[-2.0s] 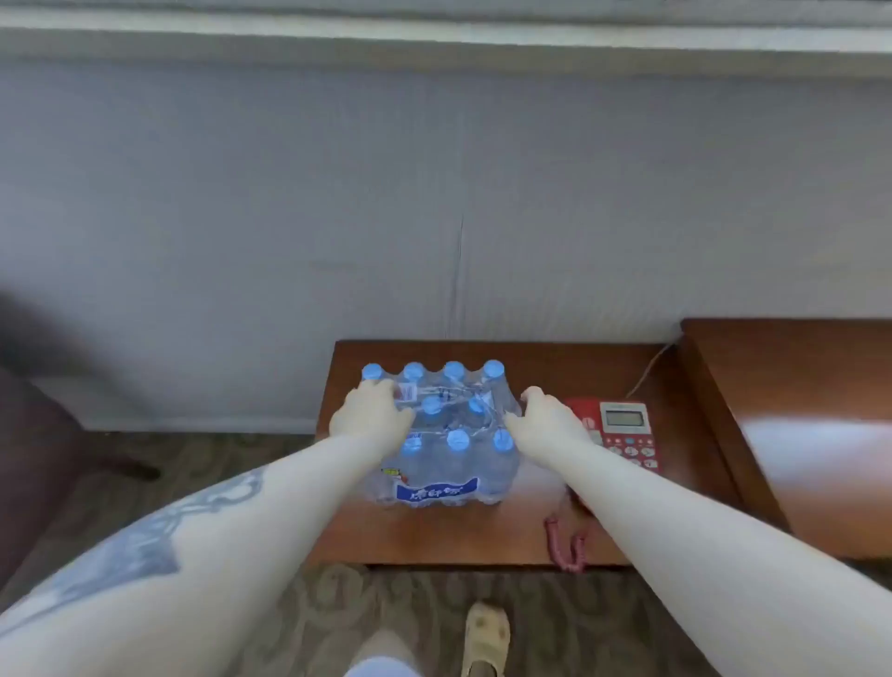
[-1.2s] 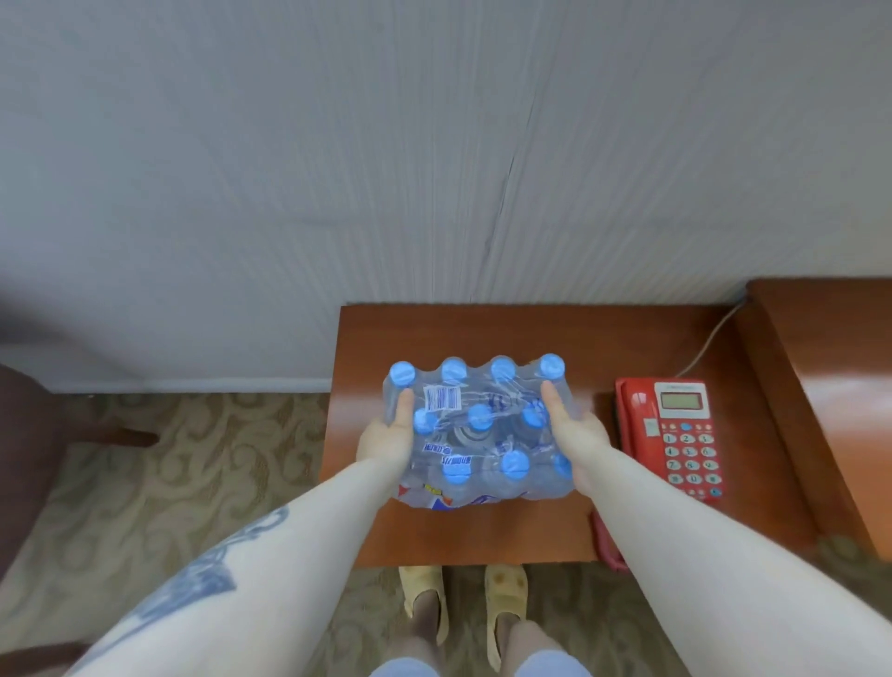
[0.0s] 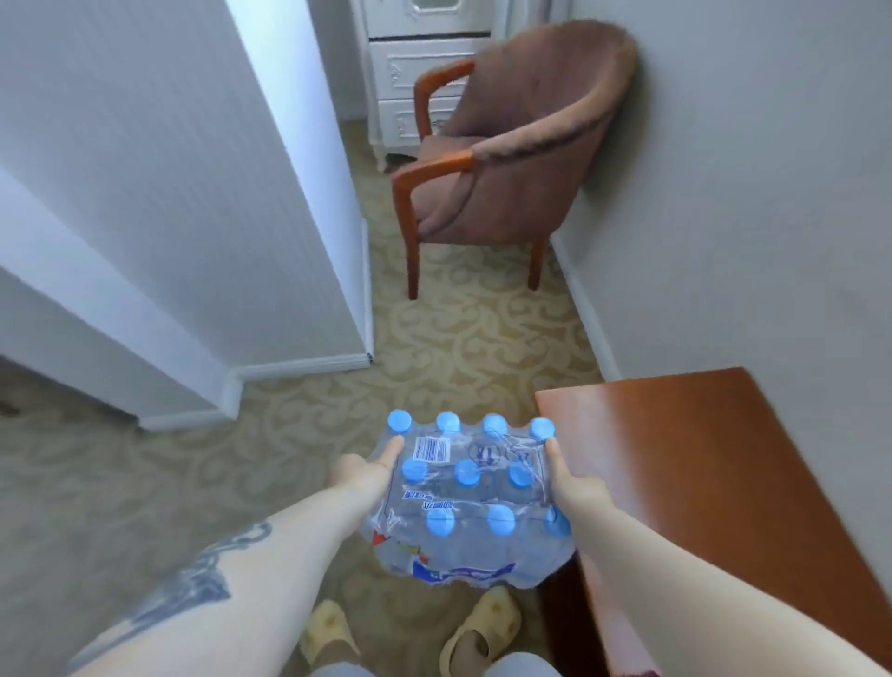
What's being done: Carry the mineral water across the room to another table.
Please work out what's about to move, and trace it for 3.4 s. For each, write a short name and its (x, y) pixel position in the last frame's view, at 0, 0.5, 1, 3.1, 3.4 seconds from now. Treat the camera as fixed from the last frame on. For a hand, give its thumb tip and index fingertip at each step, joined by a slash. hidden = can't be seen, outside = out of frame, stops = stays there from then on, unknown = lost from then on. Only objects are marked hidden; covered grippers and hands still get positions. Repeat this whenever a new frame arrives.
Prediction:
shrink-wrapped pack of water bottles: (468, 496) (76, 648) outside outside outside
clear water bottle with blue cap: (517, 486) (124, 589) outside outside outside
clear water bottle with blue cap: (467, 486) (59, 639) outside outside outside
left hand: (396, 437)/(374, 476) outside outside outside outside
right hand: (542, 438)/(553, 488) (105, 518)/(182, 546) outside outside outside

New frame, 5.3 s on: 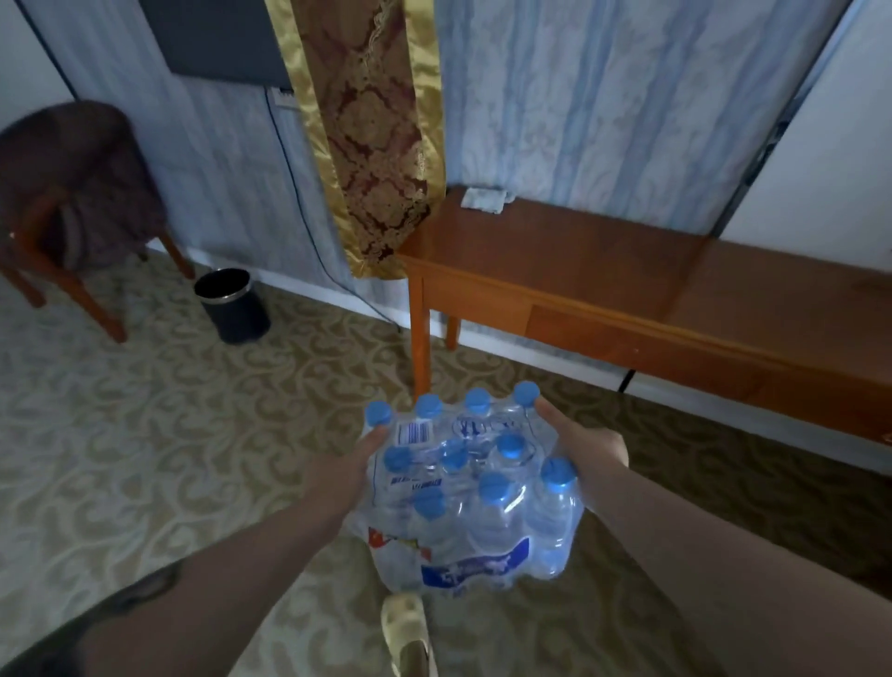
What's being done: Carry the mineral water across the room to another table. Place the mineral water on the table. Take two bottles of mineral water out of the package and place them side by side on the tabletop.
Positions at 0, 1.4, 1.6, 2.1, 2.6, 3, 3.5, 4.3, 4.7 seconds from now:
shrink-wrapped pack of water bottles: (467, 489) (495, 164) (500, 170) (506, 176) (505, 181) (508, 153) (505, 183) (503, 207) (503, 207)
clear water bottle with blue cap: (510, 462) (523, 162) (526, 171) (533, 172) (533, 180) (533, 146) hidden hidden (527, 164)
clear water bottle with blue cap: (454, 470) (493, 156) (501, 162) (507, 165) (505, 173) (508, 144) (505, 161) (507, 141) (507, 143)
left hand: (393, 432)/(374, 471) (454, 129)/(456, 155) (465, 137)/(463, 159) (469, 143)/(473, 160) (467, 148)/(473, 169) (507, 136)/(509, 129) (509, 161)/(514, 154) (521, 138)/(504, 134) (519, 143)/(502, 135)
right hand: (533, 400)/(555, 439) (564, 148)/(555, 160) (563, 161)/(552, 176) (566, 168)/(560, 172) (560, 174)/(555, 181) (557, 125)/(556, 119) (532, 158)/(533, 152) (537, 161)/(542, 163) (518, 163)/(532, 164)

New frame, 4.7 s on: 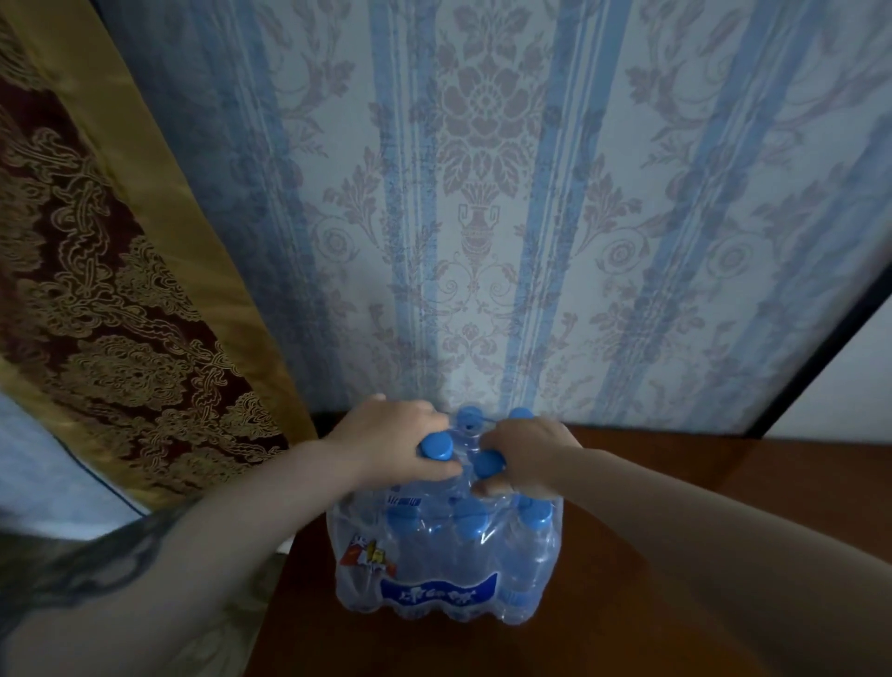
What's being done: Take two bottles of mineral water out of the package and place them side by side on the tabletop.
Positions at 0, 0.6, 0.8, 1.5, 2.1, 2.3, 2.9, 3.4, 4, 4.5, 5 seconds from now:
clear water bottle with blue cap: (486, 484) (475, 483) (471, 431) (536, 371) (597, 375) (638, 389) (866, 501) (855, 442) (780, 402) (760, 397) (757, 395)
clear water bottle with blue cap: (438, 479) (430, 484) (430, 485) (429, 473) (483, 389) (526, 346) (730, 452) (740, 417) (735, 395) (729, 388) (725, 388)
left hand: (465, 467)/(421, 450) (446, 488)/(433, 453) (449, 482)/(421, 461) (452, 455)/(421, 445) (521, 315)/(463, 305) (575, 253)/(499, 266) (738, 393)/(687, 395) (749, 377)/(716, 376) (747, 361)/(717, 362) (737, 361)/(711, 354) (733, 370)/(710, 360)
right hand: (467, 490)/(490, 463) (468, 476)/(495, 453) (446, 392)/(484, 367) (562, 265)/(599, 294) (601, 272)/(660, 304) (660, 288)/(714, 329) (843, 437)/(873, 458) (837, 393)/(875, 411) (765, 361)/(789, 372) (748, 367)/(765, 359) (742, 369)/(765, 360)

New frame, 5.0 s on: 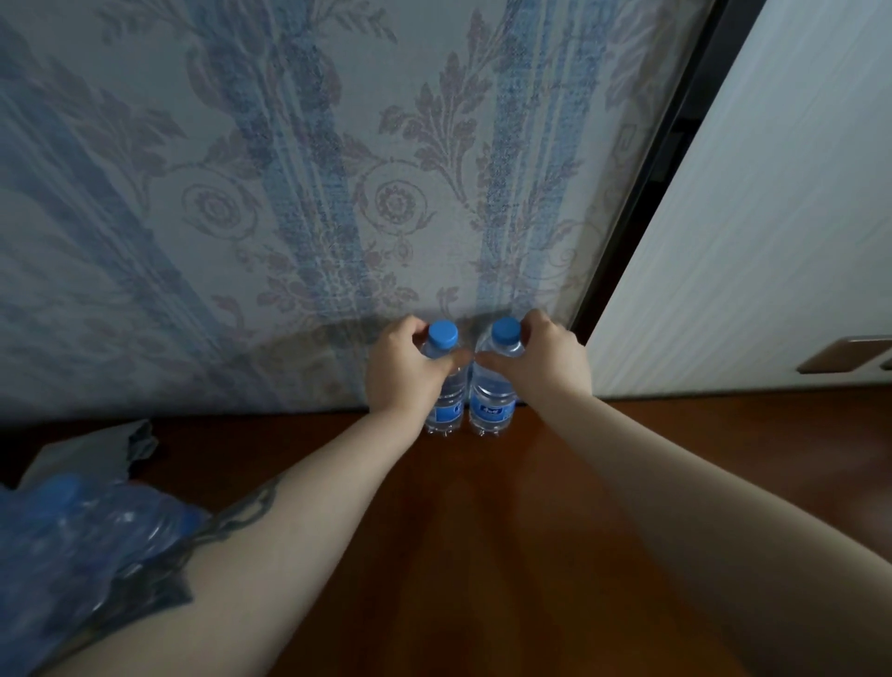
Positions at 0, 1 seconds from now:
left hand: (464, 352)/(436, 340) (449, 358)/(431, 314)

